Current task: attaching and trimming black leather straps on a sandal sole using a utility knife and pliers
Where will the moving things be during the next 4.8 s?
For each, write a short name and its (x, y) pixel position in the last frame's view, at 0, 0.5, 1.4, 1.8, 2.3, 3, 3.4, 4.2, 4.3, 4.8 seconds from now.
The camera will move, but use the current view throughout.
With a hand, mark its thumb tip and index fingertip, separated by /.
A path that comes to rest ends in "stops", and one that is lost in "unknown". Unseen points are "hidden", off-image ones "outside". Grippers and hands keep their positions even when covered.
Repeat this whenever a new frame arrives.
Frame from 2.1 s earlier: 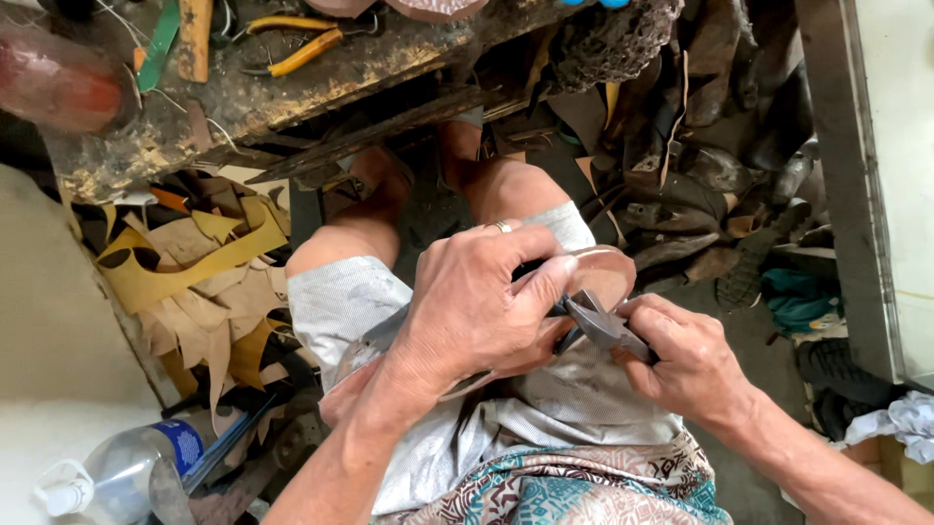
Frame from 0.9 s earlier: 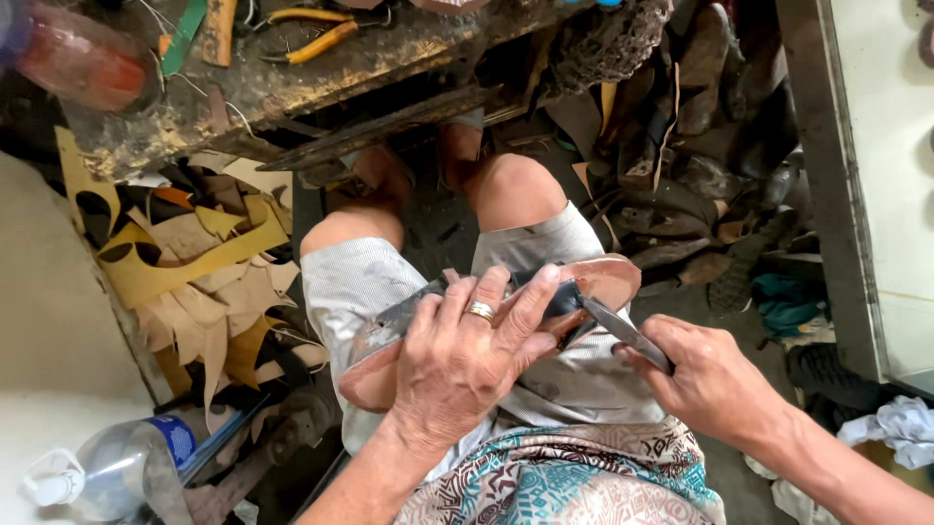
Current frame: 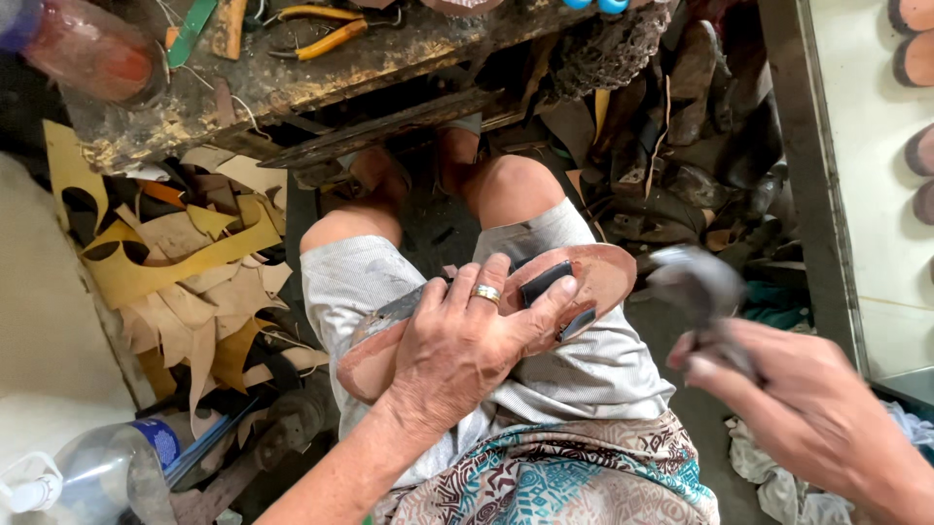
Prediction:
black-strapped sandal on a shoe last: (487, 318) (484, 309) (486, 316) (483, 310) (484, 312) (480, 304) (483, 307) (482, 308) (480, 302) (482, 298)
metal lasting pliers: (708, 314) (685, 306) (593, 311) (732, 262) (789, 272) (678, 255) (636, 292) (789, 273) (874, 399) (552, 295)
left hand: (536, 307)/(570, 278) (554, 304)/(499, 219) (550, 317)/(489, 216) (543, 318)/(497, 237) (548, 302)/(509, 241) (546, 303)/(510, 252) (572, 243)/(554, 256) (491, 271)/(493, 260) (490, 268)/(491, 260) (491, 259)/(486, 267)
right hand: (696, 367)/(691, 379) (639, 341)/(670, 385) (577, 350)/(601, 379) (671, 323)/(670, 361) (667, 338)/(628, 350) (640, 312)/(616, 343) (611, 326)/(602, 363) (672, 343)/(652, 354) (714, 380)/(670, 371) (560, 337)/(578, 363)

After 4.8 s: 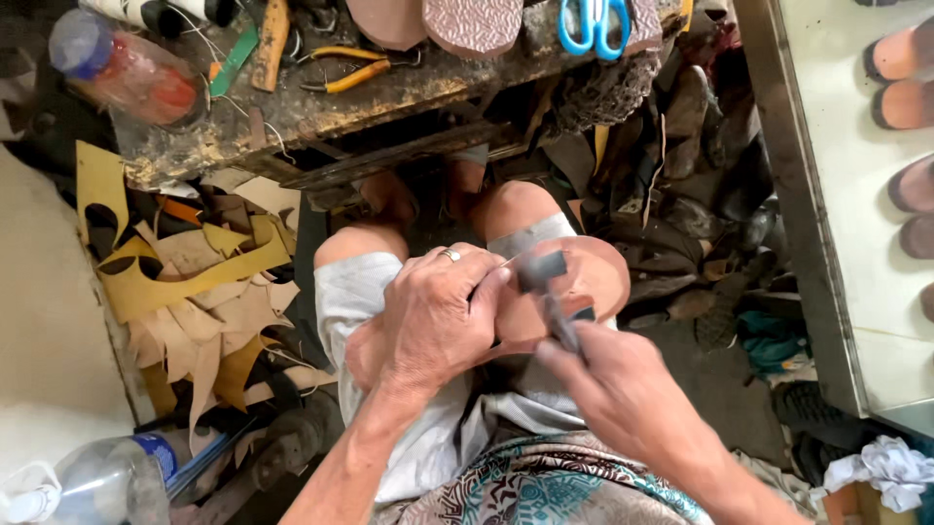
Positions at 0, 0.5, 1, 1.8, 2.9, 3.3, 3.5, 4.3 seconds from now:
black-strapped sandal on a shoe last: (489, 309) (486, 308) (491, 304) (490, 304) (436, 330) (425, 333) (418, 336) (413, 340)
metal lasting pliers: (555, 309) (633, 281) (544, 315) (648, 331) (582, 288) (540, 333) (482, 375) (463, 364)
left hand: (499, 273)/(493, 281) (501, 267)/(498, 266) (503, 268)/(502, 269) (556, 263)/(507, 255) (391, 380)/(387, 349) (357, 377)/(319, 326) (352, 362)/(275, 290) (349, 339)/(323, 308)
right hand: (562, 349)/(578, 374) (599, 333)/(593, 367) (550, 357)/(569, 384) (625, 357)/(618, 390) (556, 328)/(554, 363) (534, 383)/(524, 397) (485, 428)/(484, 436) (467, 409)/(496, 423)

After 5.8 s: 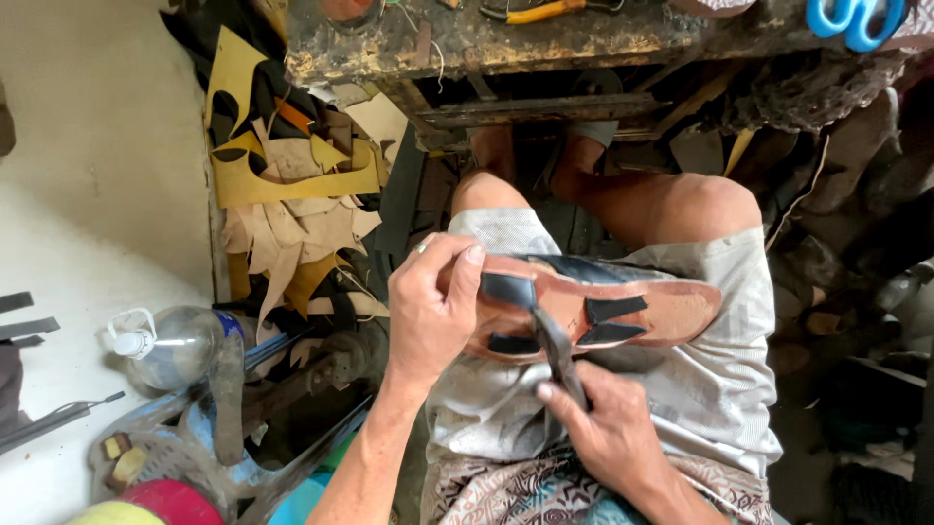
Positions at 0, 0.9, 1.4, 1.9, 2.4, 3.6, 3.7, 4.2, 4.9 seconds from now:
black-strapped sandal on a shoe last: (575, 303) (573, 300) (565, 303) (567, 307) (560, 309) (548, 313) stops
metal lasting pliers: (559, 357) (568, 384) (568, 385) (596, 384) (555, 337) (517, 356) (520, 358) (529, 382) (536, 381)
left hand: (474, 251)/(480, 259) (473, 267)/(481, 268) (523, 307)/(471, 286) (528, 316)/(459, 267) (484, 315)/(461, 249) (481, 291)/(472, 274) (471, 287)/(472, 275) (455, 284)/(467, 283) (462, 293)/(468, 287)
right hand: (545, 391)/(570, 408) (557, 416)/(573, 451) (557, 415)/(579, 454) (582, 423)/(622, 458) (561, 390)/(578, 398) (520, 417)/(525, 446) (521, 415)/(522, 445) (518, 432)/(526, 470) (523, 413)/(546, 454)

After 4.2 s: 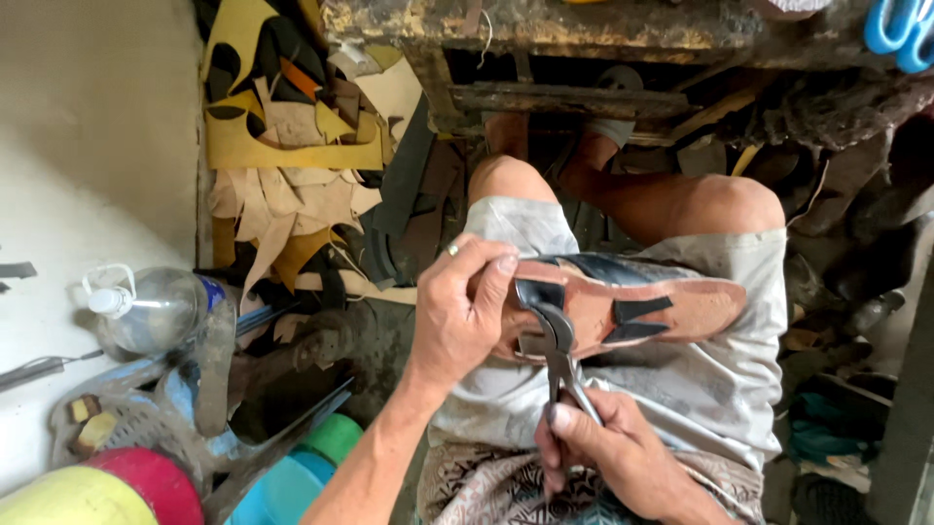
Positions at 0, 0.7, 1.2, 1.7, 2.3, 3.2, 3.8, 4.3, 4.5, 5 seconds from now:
black-strapped sandal on a shoe last: (601, 303) (599, 299) (601, 297) (598, 296) (598, 301) (575, 369) (595, 398) (653, 383) (652, 369) (652, 352)
metal lasting pliers: (562, 365) (561, 366) (585, 372) (553, 324) (616, 347) (761, 245) (823, 334) (901, 384) (888, 354) (872, 345)
left hand: (509, 256)/(516, 257) (513, 267)/(513, 263) (530, 288)/(514, 259) (510, 301)/(518, 254) (493, 310)/(512, 247) (470, 438)/(469, 417) (464, 430)/(461, 381) (501, 379)/(518, 347) (498, 365)/(528, 327) (538, 389)/(526, 301)
right hand: (551, 414)/(552, 453) (546, 397)/(566, 439) (574, 416)/(605, 450) (566, 370)/(592, 379) (580, 370)/(612, 396) (710, 338)/(789, 318) (743, 394)/(800, 389) (853, 385)/(889, 393) (786, 409)/(821, 381) (787, 418)/(858, 423)

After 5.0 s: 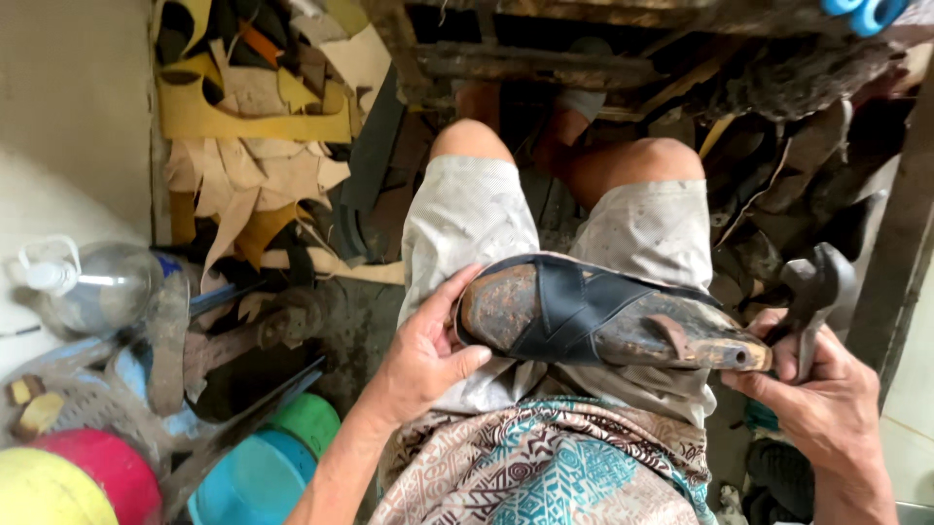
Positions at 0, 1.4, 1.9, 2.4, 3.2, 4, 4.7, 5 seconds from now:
black-strapped sandal on a shoe last: (606, 316) (584, 313) (594, 308) (582, 277) (587, 276) (582, 317) (590, 320) (598, 322)
green utility knife: hidden outside hidden hidden (746, 293) (662, 328) (670, 320) (692, 337)
left hand: (489, 353)/(480, 267) (459, 316)/(457, 280) (456, 287)/(484, 283) (405, 280)/(473, 300) (488, 210)/(486, 203) (560, 206)/(496, 231) (592, 201)/(541, 230) (614, 220)/(580, 206)

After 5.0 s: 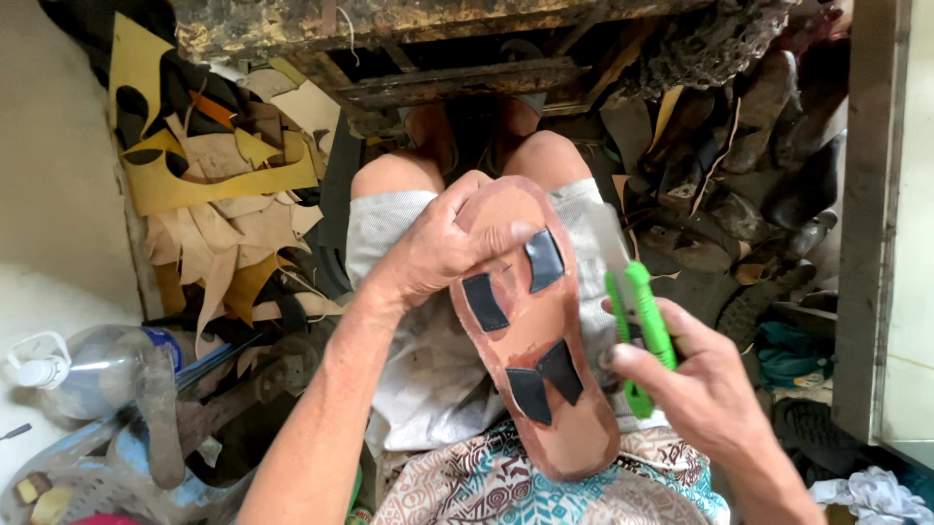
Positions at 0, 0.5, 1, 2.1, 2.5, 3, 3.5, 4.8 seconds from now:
black-strapped sandal on a shoe last: (534, 328) (523, 311) (523, 297) stops
green utility knife: (639, 324) (633, 323) (637, 315) (643, 295) (646, 294) (656, 294) (663, 298) (655, 309)
left hand: (526, 227)/(499, 217) (496, 178)/(524, 195) (446, 134)/(518, 193) (444, 134)/(518, 199) (445, 134)/(513, 202) (447, 135)/(515, 203) (453, 141)/(514, 208) (460, 140)/(512, 208)
right hand: (610, 359)/(610, 315) (645, 345)/(624, 269) (652, 331)/(631, 262) (667, 313)/(633, 252) (673, 306)/(630, 251) (683, 306)/(635, 250) (688, 314)/(635, 254) (681, 328)/(630, 268)

